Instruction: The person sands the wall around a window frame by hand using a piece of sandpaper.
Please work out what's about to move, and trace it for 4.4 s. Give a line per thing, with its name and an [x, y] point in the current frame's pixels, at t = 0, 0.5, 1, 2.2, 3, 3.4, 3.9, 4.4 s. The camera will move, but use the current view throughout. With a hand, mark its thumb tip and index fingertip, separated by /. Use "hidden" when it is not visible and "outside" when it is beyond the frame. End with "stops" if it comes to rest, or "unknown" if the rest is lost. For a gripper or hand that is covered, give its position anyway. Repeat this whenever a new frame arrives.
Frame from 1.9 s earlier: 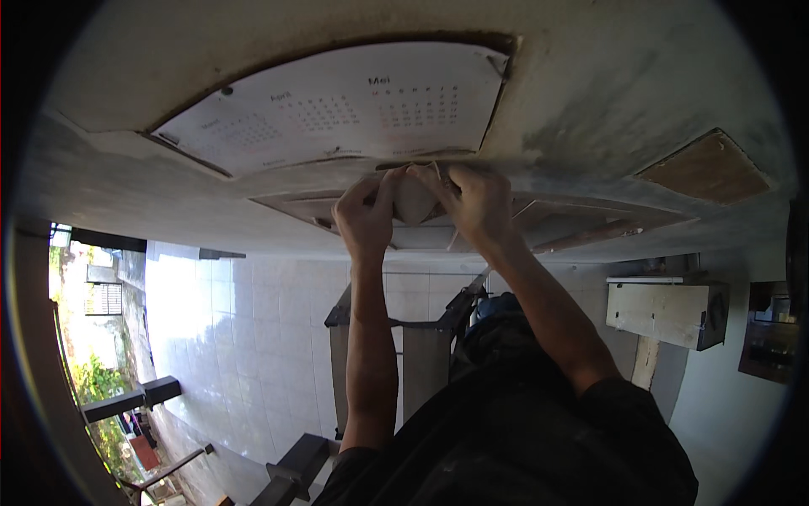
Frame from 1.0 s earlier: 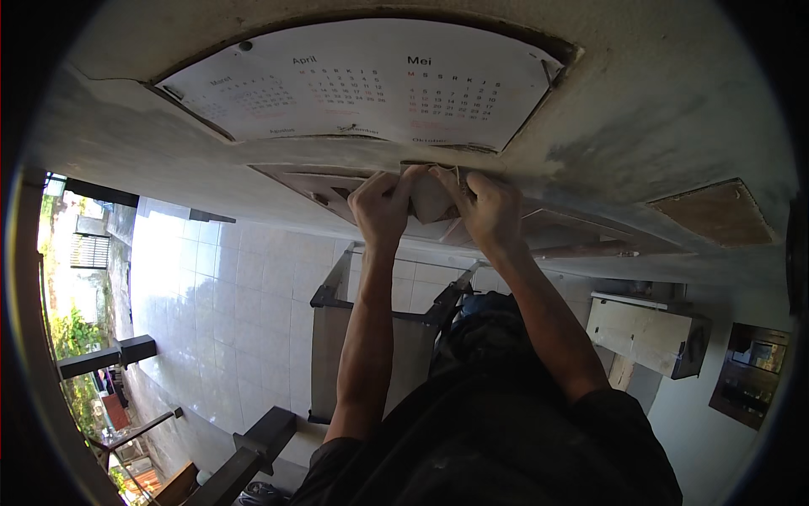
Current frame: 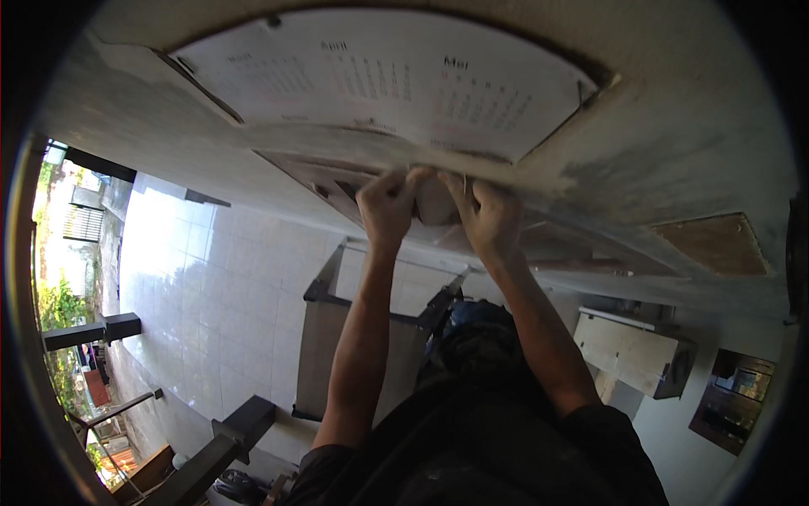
folded piece of sandpaper: [435, 200] [436, 200] [444, 188] [452, 197] [445, 204] [441, 199] [449, 183] [444, 199]
left hand: [426, 175]/[410, 193] [425, 169]/[408, 193] [433, 159]/[414, 188] [443, 163]/[432, 189] [434, 172]/[424, 199] [430, 167]/[426, 186] [429, 154]/[428, 181] [433, 168]/[426, 191]
right hand: [449, 182]/[474, 207] [447, 176]/[475, 206] [464, 178]/[486, 209] [469, 176]/[492, 202] [458, 180]/[483, 201] [454, 174]/[481, 199] [460, 169]/[487, 194] [457, 179]/[488, 206]

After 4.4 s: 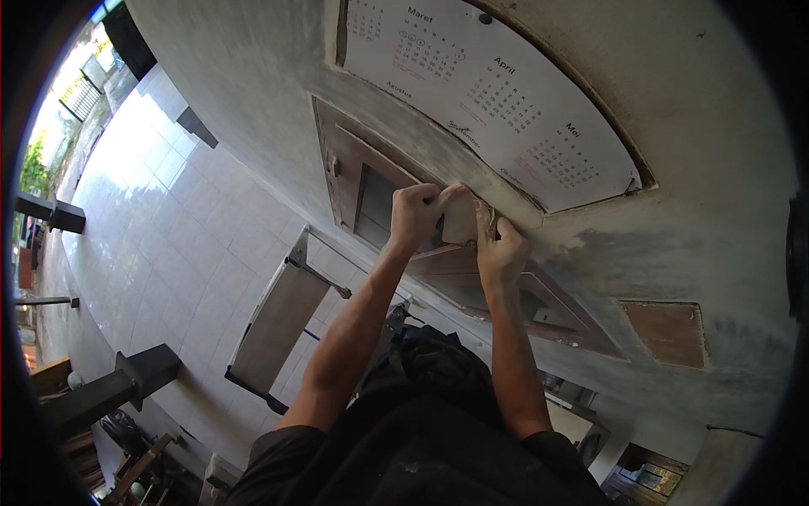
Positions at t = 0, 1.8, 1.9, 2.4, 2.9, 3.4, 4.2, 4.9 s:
folded piece of sandpaper: [460, 219] [475, 199] [458, 218] [454, 218] [452, 204] [447, 207] [451, 208] [471, 206]
left hand: [463, 188]/[443, 205] [470, 174]/[445, 190] [458, 184]/[437, 197] [455, 183]/[431, 197] [450, 172]/[423, 190] [448, 172]/[423, 189] [456, 178]/[433, 194] [470, 176]/[448, 191]
right hand: [481, 206]/[497, 240] [488, 203]/[503, 238] [479, 206]/[492, 240] [478, 201]/[486, 219] [474, 189]/[488, 223] [467, 193]/[481, 226] [476, 195]/[487, 221] [492, 198]/[496, 224]

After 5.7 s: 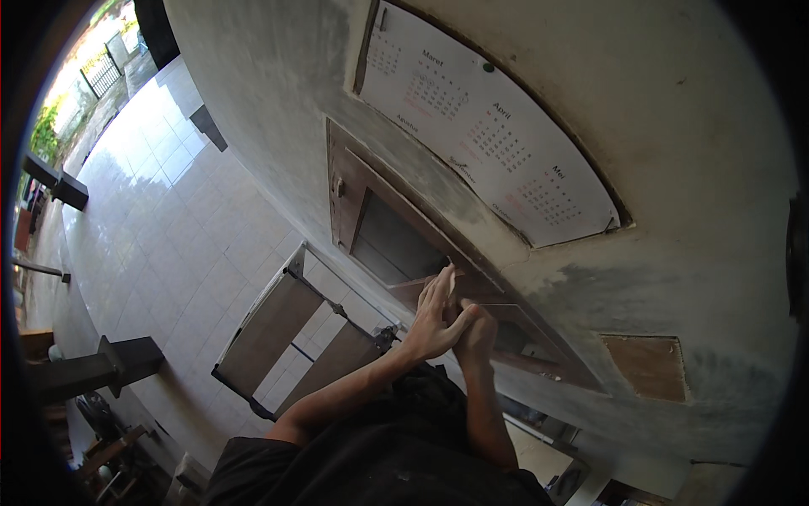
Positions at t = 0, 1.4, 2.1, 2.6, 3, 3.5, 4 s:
folded piece of sandpaper: [453, 293] [447, 217] [464, 241] [464, 235] [454, 228] [454, 222] [469, 246]
left hand: [470, 308]/[452, 270] [462, 240]/[463, 192] [489, 269]/[483, 225] [486, 258]/[483, 215] [480, 249]/[479, 205] [488, 249]/[478, 205] [497, 266]/[490, 224]
right hand: [449, 305]/[457, 309] [680, 339]/[694, 333] [678, 353]/[688, 347] stops

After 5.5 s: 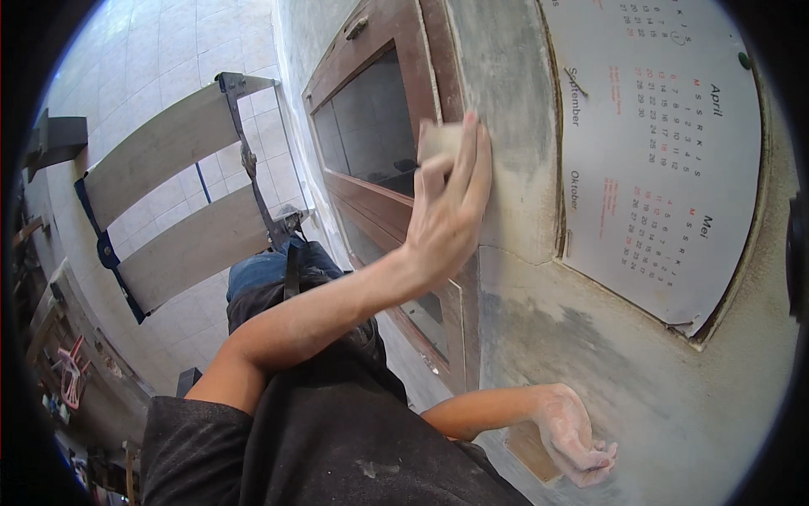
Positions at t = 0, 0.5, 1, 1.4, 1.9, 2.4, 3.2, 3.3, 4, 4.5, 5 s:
folded piece of sandpaper: [444, 144] [444, 145] [439, 99] [447, 166] [433, 125] [412, 119] [426, 178] [416, 184] [361, 264] [491, 354] [545, 282]
left hand: [463, 197]/[484, 149] [458, 178]/[481, 127] [461, 163]/[486, 112] [461, 198]/[487, 148] [452, 176]/[476, 128] [436, 169]/[459, 115] [434, 225]/[463, 174] [428, 227]/[452, 179] [348, 231]/[376, 247] [316, 197]/[323, 187] [309, 193]/[307, 194]
right hand: [604, 449]/[612, 448] [608, 453]/[615, 452] [606, 463]/[612, 462] [603, 466]/[610, 465] [604, 468]/[612, 467] [595, 469]/[603, 469] [598, 458]/[607, 456] [596, 452]/[607, 450] [317, 275]/[379, 250] [491, 324]/[528, 338] [556, 278]/[604, 286]

